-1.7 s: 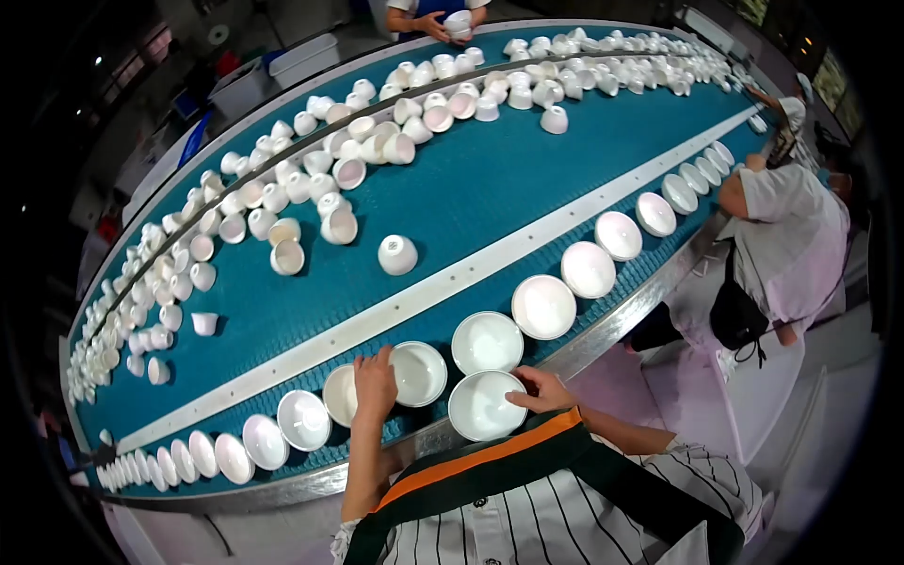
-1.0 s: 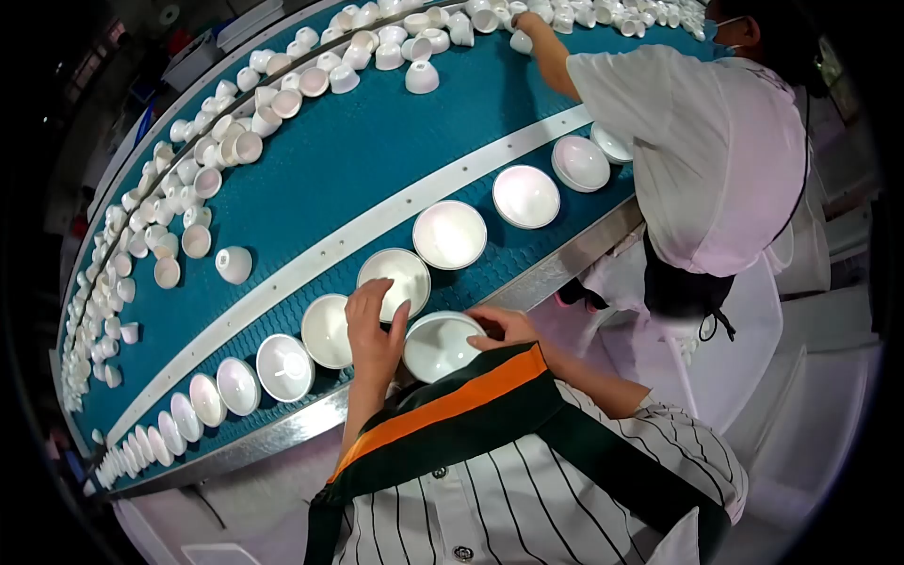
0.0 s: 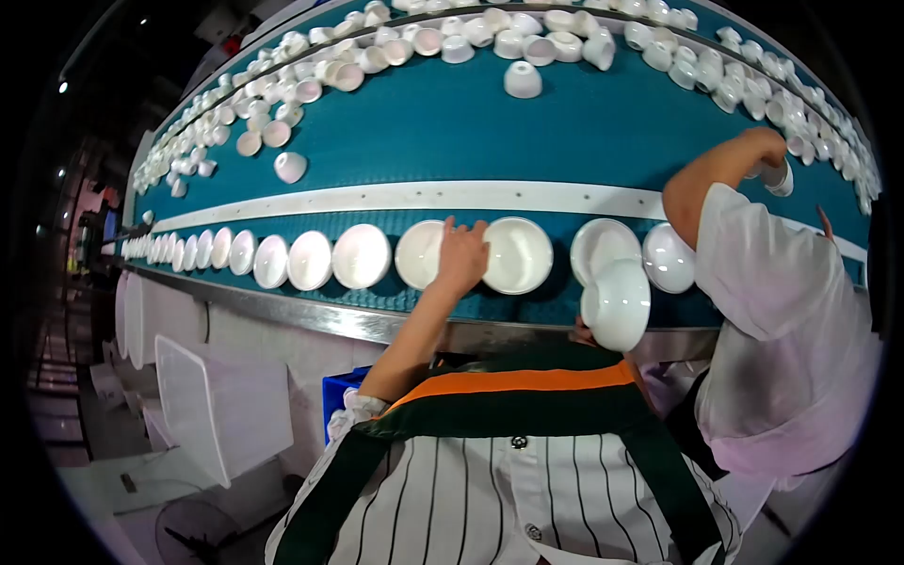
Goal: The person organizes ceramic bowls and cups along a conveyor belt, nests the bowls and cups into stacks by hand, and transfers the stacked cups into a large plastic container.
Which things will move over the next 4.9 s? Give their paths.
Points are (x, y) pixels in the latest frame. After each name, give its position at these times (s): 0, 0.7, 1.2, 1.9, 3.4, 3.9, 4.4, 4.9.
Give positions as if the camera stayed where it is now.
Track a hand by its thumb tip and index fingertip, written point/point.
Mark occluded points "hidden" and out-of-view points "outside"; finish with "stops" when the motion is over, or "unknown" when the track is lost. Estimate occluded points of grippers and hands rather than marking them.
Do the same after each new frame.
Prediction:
white ceramic bowl: (616, 304) (645, 332) (691, 325) (729, 310) (795, 257) hidden hidden hidden
white ceramic bowl: (516, 256) (593, 264) (662, 259) (705, 262) (780, 249) (791, 254) (790, 242) (790, 242)
short stack of white cups: hidden hidden hidden hidden hidden (821, 134) (768, 92) (801, 176)
white ceramic cup: hidden hidden hidden hidden hidden (809, 112) (809, 112) (765, 66)
left hand: (486, 244)/(487, 229) (569, 255)/(577, 227) (646, 248)/(650, 224) (693, 248)/(698, 227) (785, 236)/(786, 214) (786, 243)/(785, 235) (798, 201)/(787, 187) (777, 177)/(773, 172)
right hand: (607, 301)/(572, 300) (640, 333)/(619, 317) (693, 318)/(676, 307) (729, 309)/(710, 305) (805, 255)/(802, 248) (813, 206)/(810, 196) (759, 93)/(757, 82) (739, 67)/(739, 63)

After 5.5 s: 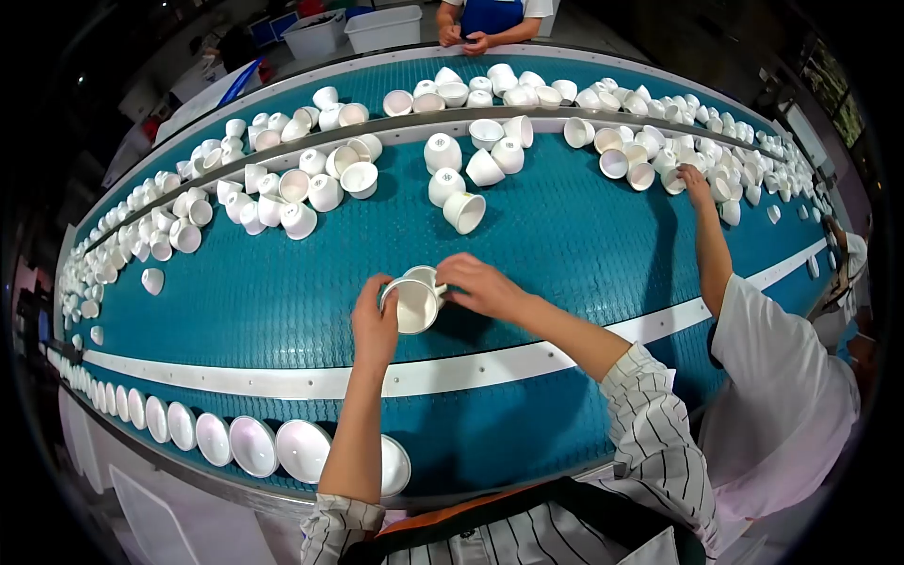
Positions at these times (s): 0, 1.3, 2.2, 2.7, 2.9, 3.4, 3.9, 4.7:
short stack of white cups: (410, 305) (628, 295) (686, 274) (723, 252) (733, 244) (752, 247) (805, 306) (860, 318)
bunch of white cups: hidden (664, 163) (640, 124) (636, 132) (637, 130) (706, 192) (813, 248) (851, 340)
left hand: (390, 297)/(388, 278) (587, 304)/(581, 287) (663, 278)/(654, 258) (691, 270)/(682, 253) (701, 264)/(690, 249) (715, 262)/(705, 250) (765, 323)/(759, 308) (841, 306)/(838, 309)
right hand: (450, 279)/(446, 263) (635, 223)/(635, 185) (640, 116)/(638, 113) (637, 130)/(627, 116) (632, 129)/(623, 114) (691, 194)/(686, 182) (799, 245)/(789, 236) (845, 331)/(838, 324)

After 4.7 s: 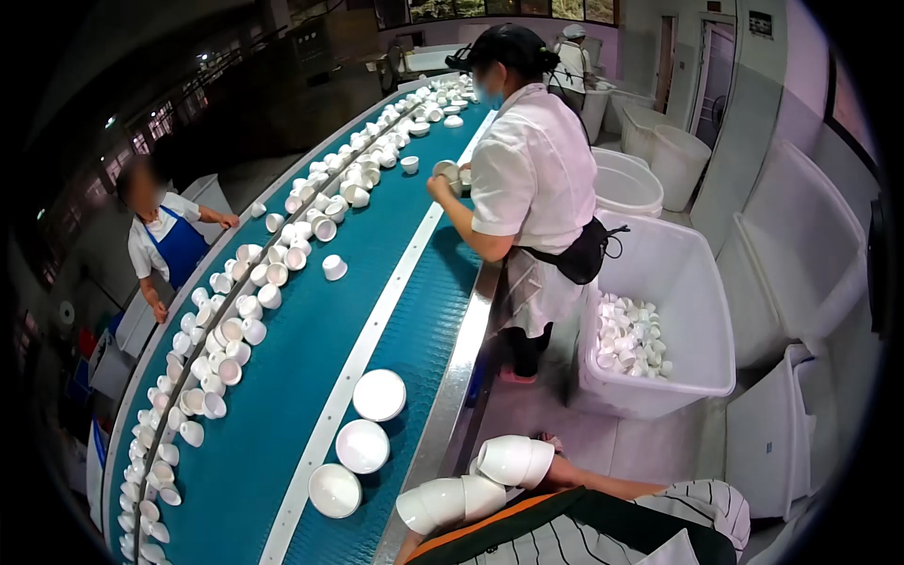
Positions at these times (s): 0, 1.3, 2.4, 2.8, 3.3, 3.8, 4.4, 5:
short stack of white cups: hidden hidden (253, 231) (264, 238) (285, 259) (286, 234) (318, 209) (333, 200)
white ceramic cup: hidden hidden (231, 272) (231, 272) (227, 269) (294, 262) hidden hidden
bunch of white cups: hidden hidden hidden hidden hidden hidden (337, 203) (299, 183)
left hand: (432, 465)/(445, 451) (615, 320)/(611, 321) (333, 335)/(341, 329) (320, 296)/(325, 294) (299, 276)/(282, 277) (288, 258)/(280, 256) (316, 228)/(314, 229) (331, 225)/(325, 220)
right hand: (499, 446)/(483, 439) (628, 331)/(622, 339) (284, 292)/(270, 276) (265, 234)/(258, 232) (249, 270)/(235, 271) (289, 252)/(280, 258) (335, 196)/(332, 197) (299, 177)/(298, 171)

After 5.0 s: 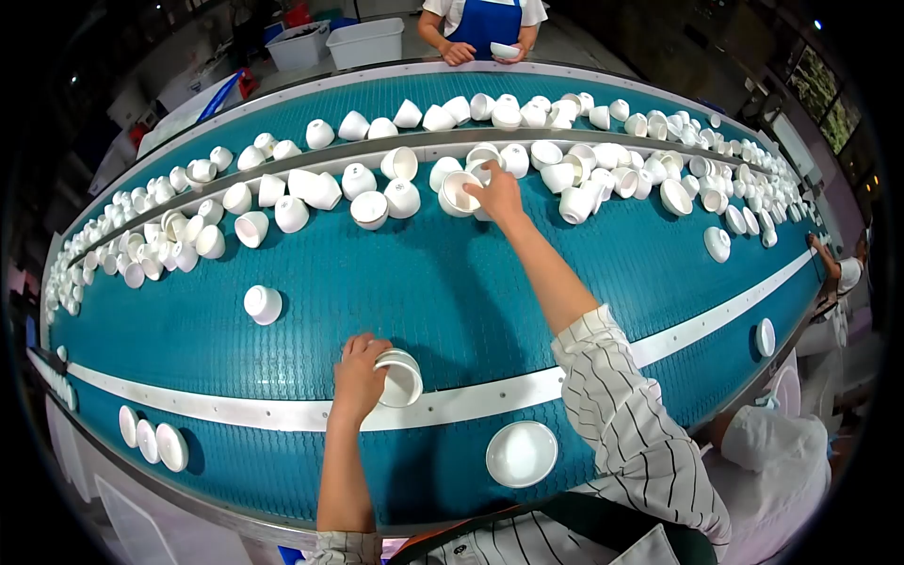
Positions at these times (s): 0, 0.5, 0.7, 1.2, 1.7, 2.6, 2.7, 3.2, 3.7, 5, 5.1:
short stack of white cups: (395, 379) (415, 368) (418, 367) (419, 359) (412, 372) (752, 494) (749, 491) hidden hidden hidden hidden
bunch of white cups: (460, 195) (480, 184) (571, 191) (567, 185) (544, 227) (735, 505) (734, 504) hidden hidden hidden hidden
white ceramic bowl: hidden hidden hidden hidden hidden hidden hidden (750, 339) (760, 354) (698, 405) (710, 398)
white ceramic bowl: hidden hidden hidden hidden hidden hidden hidden hidden (785, 358) (760, 385) (765, 378)
left hand: (382, 368)/(386, 349) (388, 363)/(391, 343) (390, 362)/(391, 345) (396, 353)/(395, 338) (389, 364)/(394, 344) (740, 491)/(738, 490) (739, 490)/(738, 488) (733, 503)/(731, 500) (685, 463)/(687, 458) (724, 390)/(720, 383) (733, 384)/(731, 376)
right hand: (468, 187)/(481, 171) (487, 177)/(483, 163) (568, 187)/(564, 168) (559, 185)/(556, 169) (545, 220)/(539, 216) (741, 503)/(738, 499) (736, 505)/(736, 501) (717, 484)/(714, 485) (774, 371)/(784, 358) (767, 378)/(772, 373) (772, 370)/(777, 365)

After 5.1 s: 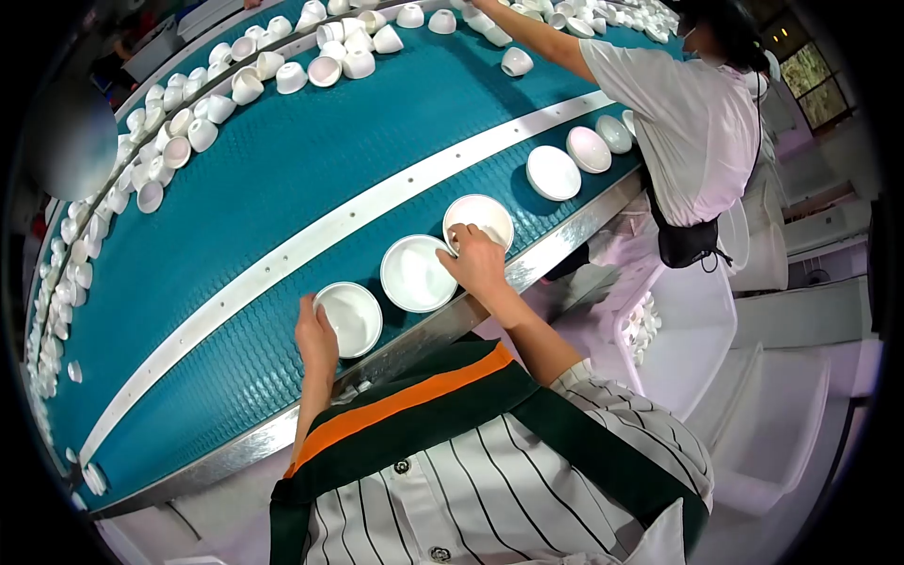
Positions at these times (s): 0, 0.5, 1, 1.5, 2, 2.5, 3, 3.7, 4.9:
white ceramic bowl: (346, 319) (381, 275) stops
white ceramic bowl: (418, 273) (453, 221) (449, 218) (440, 212) (450, 212) stops
white ceramic bowl: (477, 226) (512, 190) (511, 184) stops
tall stack of white cups: (517, 62) (517, 62) (517, 62) (517, 62) (508, 50) (491, 88) (498, 43) (585, 70) (621, 71)
left hand: (319, 307)/(315, 295) (395, 235)/(379, 216) (417, 228)/(410, 210) (484, 188)/(474, 175) (503, 105)/(481, 97) (499, 67)/(489, 65) (510, 32)/(504, 31) (587, 58)/(567, 60) (645, 69)/(620, 48)
right hand: (444, 251)/(456, 240) (480, 207)/(489, 192) (543, 178)/(548, 167) (539, 175)/(539, 165) (517, 51)/(521, 42) (507, 24)/(511, 9) (531, 25)/outside (610, 64)/(605, 55) outside

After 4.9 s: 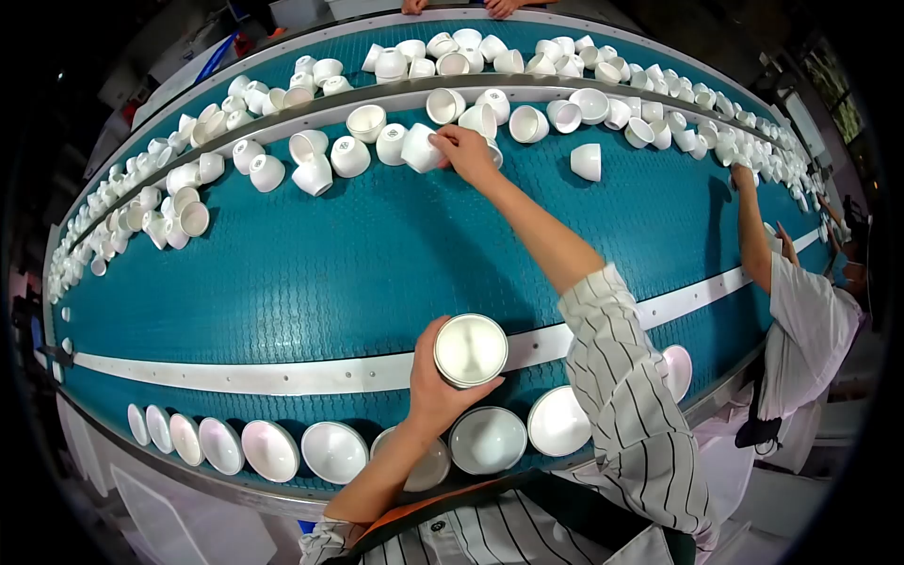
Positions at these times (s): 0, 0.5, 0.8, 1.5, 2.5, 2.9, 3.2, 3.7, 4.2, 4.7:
tall stack of white cups: (470, 350) (554, 321) (598, 314) (663, 297) (751, 260) (762, 245) (764, 252) (784, 241) stops
white ceramic cup: hidden hidden hidden (669, 132) (660, 133) (774, 201) hidden hidden hidden hidden
left hand: (498, 380)/(445, 321) (578, 358)/(527, 290) (615, 345)/(575, 286) (670, 328)/(641, 278) (753, 289)/(740, 236) (772, 270)/(750, 225) (769, 278)/(751, 238) (785, 267)/(772, 228) (786, 268)/(772, 234) (784, 267)/(774, 236)
right hand: (431, 147)/(435, 145) (607, 172)/(610, 157) (615, 165)/(608, 162) (565, 107)/(561, 101) (668, 139)/(668, 125) (793, 221)/(792, 205) (747, 162)/(742, 139) (765, 159)/(762, 151) (771, 156)/(767, 136) (763, 150)/(750, 140)

